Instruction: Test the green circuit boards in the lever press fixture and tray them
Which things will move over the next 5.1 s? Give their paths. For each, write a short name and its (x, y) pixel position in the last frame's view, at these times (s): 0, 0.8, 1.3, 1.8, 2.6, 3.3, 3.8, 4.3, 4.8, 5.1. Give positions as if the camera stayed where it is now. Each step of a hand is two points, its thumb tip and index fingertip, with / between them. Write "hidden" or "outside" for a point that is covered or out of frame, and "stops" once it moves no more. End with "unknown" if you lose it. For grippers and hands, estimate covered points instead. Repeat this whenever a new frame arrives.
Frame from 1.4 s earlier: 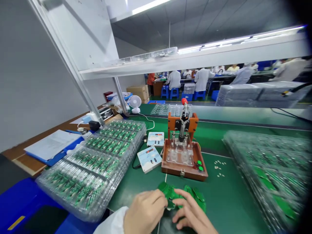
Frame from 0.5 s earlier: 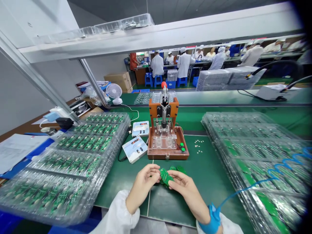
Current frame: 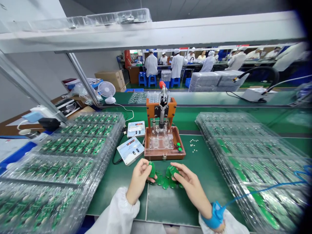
green oval circuit board: (152, 170) (148, 169) (149, 150) (155, 144) stops
green oval circuit board: (173, 172) (166, 143) stops
red-handled press lever: (162, 85) (162, 85) (162, 85) (162, 85) (162, 85) (162, 85) (162, 86) (161, 104) (163, 116) (163, 115)
left hand: (153, 164)/(148, 168) (150, 169)/(150, 168) (150, 149)/(149, 146) (155, 141)/(155, 138) (149, 141)/(150, 139) (166, 158)/(159, 166) stops
right hand: (174, 173)/(170, 165) (166, 140)/(165, 137) (166, 140)/(166, 141) (168, 141)/(167, 143) (171, 141)/(168, 143) (183, 121)/(180, 118) (169, 67)/(162, 81) (167, 103)/(156, 89) (168, 132)/(158, 122) (169, 131)/(161, 122)

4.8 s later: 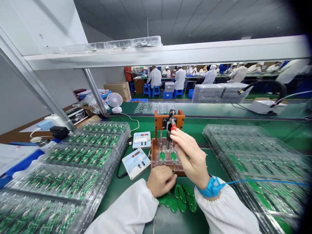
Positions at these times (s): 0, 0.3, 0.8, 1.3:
left hand: (175, 174)/(168, 182) (176, 175)/(168, 181) (159, 157)/(160, 156) (140, 166)/(143, 143)

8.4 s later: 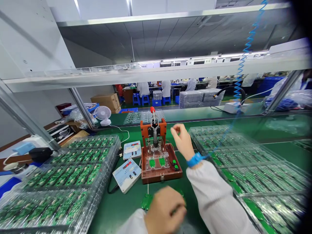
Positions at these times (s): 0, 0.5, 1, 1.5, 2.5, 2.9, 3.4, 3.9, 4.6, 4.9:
green oval circuit board: (152, 163) (151, 160) (168, 179) (207, 142) hidden hidden hidden hidden hidden hidden
green oval circuit board: (162, 162) (162, 160) (172, 177) (208, 141) hidden hidden hidden hidden hidden hidden
green oval circuit board: hidden hidden hidden hidden (147, 199) (147, 199) (146, 199) (152, 163) stops
green oval circuit board: hidden hidden hidden hidden (179, 191) (179, 191) (179, 190) (163, 161) stops
left hand: (171, 189)/(172, 193) (150, 160)/(150, 157) (159, 184)/(160, 182) (158, 181)/(161, 174) (149, 176)/(149, 182) (143, 200)/(146, 199) (142, 205)/(147, 201) (151, 166)/(152, 163) (153, 170)/(154, 165) (172, 195)/(176, 184)
right hand: (170, 128)/(170, 130) (163, 159)/(160, 155) (169, 177)/(169, 172) (204, 136)/(206, 136) (196, 134)/(190, 137) (182, 193)/(175, 184) (184, 198)/(175, 186) (162, 165)/(161, 159) (164, 166)/(162, 162) (173, 131)/(170, 127)

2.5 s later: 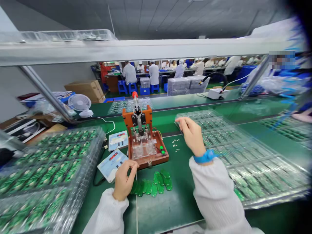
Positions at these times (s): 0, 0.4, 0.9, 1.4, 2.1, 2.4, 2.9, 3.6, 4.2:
green oval circuit board: (134, 187) (134, 187) (133, 188) (138, 153) stops
green oval circuit board: (165, 175) (165, 175) (165, 174) (149, 150) stops
red-handled press lever: (135, 95) (135, 95) (135, 95) (135, 95) (135, 95) (135, 95) (131, 95) (137, 128) (139, 129)
left hand: (134, 166)/(134, 172) (130, 189)/(133, 187) (129, 194)/(134, 189) (137, 156)/(138, 152) (139, 160)/(140, 155) (158, 180)/(161, 170) (158, 181)/(161, 173) (158, 179)/(160, 174) (129, 156)/(129, 162)
right hand: (180, 120)/(175, 124) (168, 176)/(161, 169) (170, 181)/(162, 171) (148, 154)/(147, 148) (150, 154)/(148, 151) (158, 119)/(155, 114) (128, 84)/(125, 84) (143, 139)/(133, 132) (144, 138)/(135, 130)

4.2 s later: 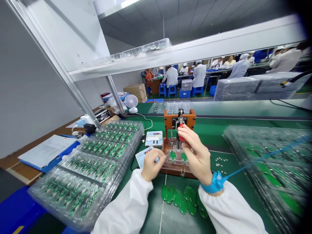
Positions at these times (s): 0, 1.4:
left hand: (164, 155)/(163, 161) (149, 163)/(153, 142)

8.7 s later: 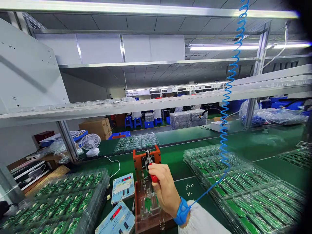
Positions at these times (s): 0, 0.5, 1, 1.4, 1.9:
red-handled press lever: (154, 175) (144, 136) stops
right hand: (154, 182)/(148, 171) (142, 129)/(140, 135) (168, 170)/(164, 168) (160, 196)/(155, 192) (162, 198)/(157, 192)

